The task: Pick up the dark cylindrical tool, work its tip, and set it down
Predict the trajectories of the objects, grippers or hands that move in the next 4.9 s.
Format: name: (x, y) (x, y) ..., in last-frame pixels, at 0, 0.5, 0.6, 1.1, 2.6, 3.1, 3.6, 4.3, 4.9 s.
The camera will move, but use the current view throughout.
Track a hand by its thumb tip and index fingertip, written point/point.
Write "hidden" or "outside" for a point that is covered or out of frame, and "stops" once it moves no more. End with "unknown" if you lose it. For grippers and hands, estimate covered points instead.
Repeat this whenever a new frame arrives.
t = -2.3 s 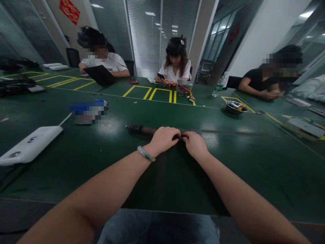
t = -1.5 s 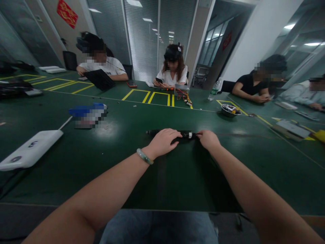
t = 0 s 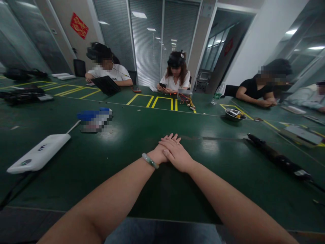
dark corded electric screwdriver: (277, 157) (277, 157) (277, 157) (277, 157) hidden hidden hidden (168, 132) (160, 137)

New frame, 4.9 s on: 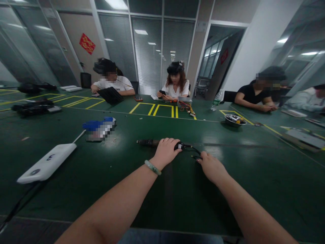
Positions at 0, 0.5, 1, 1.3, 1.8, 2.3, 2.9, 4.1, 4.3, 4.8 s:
right hand: (199, 159)/(202, 159) (197, 148)/(197, 149) (193, 150)/(192, 150) (191, 151)/(190, 152) (190, 152)/(190, 152) (190, 152)/(189, 153) (190, 151)/(190, 152) (189, 150)/(186, 147) stops

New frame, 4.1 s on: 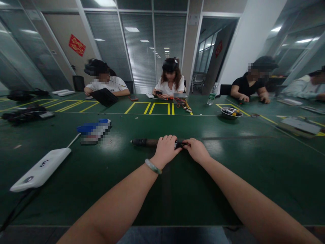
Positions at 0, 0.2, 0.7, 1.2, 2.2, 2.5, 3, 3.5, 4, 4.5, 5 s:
left hand: (181, 148)/(177, 142) (181, 148)/(177, 142) (180, 148)/(178, 141) (180, 149)/(179, 140) (179, 147)/(178, 138) (181, 148)/(179, 141) (180, 153)/(180, 146) (181, 152)/(183, 150) stops
right hand: (185, 146)/(182, 142) (185, 145)/(182, 143) (184, 145)/(183, 143) (194, 142)/(192, 142) (186, 144)/(184, 144) (186, 146)/(184, 145) (189, 150)/(184, 145) (189, 152)/(188, 152) (188, 152)/(188, 152) (186, 153)/(185, 153) (185, 151)/(183, 148)

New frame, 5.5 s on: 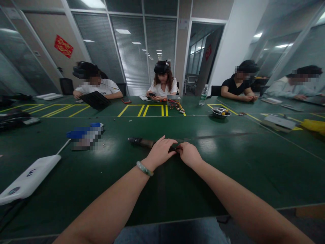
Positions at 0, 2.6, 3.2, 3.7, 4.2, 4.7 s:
dark corded electric screwdriver: (154, 144) (279, 153) (279, 153) (274, 147) (244, 146) (218, 145)

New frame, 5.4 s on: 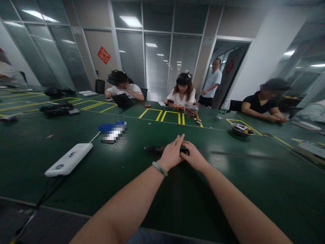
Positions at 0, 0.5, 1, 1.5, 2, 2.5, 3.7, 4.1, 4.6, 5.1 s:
left hand: (184, 155)/(184, 135) (191, 157)/(189, 148) (191, 157)/(189, 149) (187, 159)/(186, 152) (187, 161)/(188, 157) (188, 159)/(188, 159) stops
right hand: (183, 153)/(179, 143) (212, 164)/(208, 164) (205, 152)/(208, 153) (210, 160)/(207, 160) (198, 160)/(196, 160) (196, 161)/(196, 161) stops

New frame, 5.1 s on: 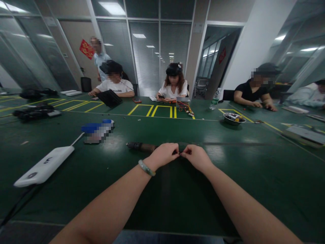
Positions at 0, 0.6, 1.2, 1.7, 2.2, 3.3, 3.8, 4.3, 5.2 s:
dark corded electric screwdriver: (154, 148) (154, 149) (172, 148) (217, 152) (281, 159) (279, 159) (272, 157) (249, 146) (158, 147)
left hand: (179, 155)/(178, 153) (178, 156)/(179, 151) (178, 157)/(183, 139) (179, 156)/(181, 146) (180, 156)/(181, 146) (183, 160)/(186, 150) (183, 160)/(186, 150) (184, 160)/(187, 148) (181, 154)/(181, 142)
right hand: (183, 154)/(185, 156) (183, 153)/(182, 154) (201, 148)/(201, 148) unknown

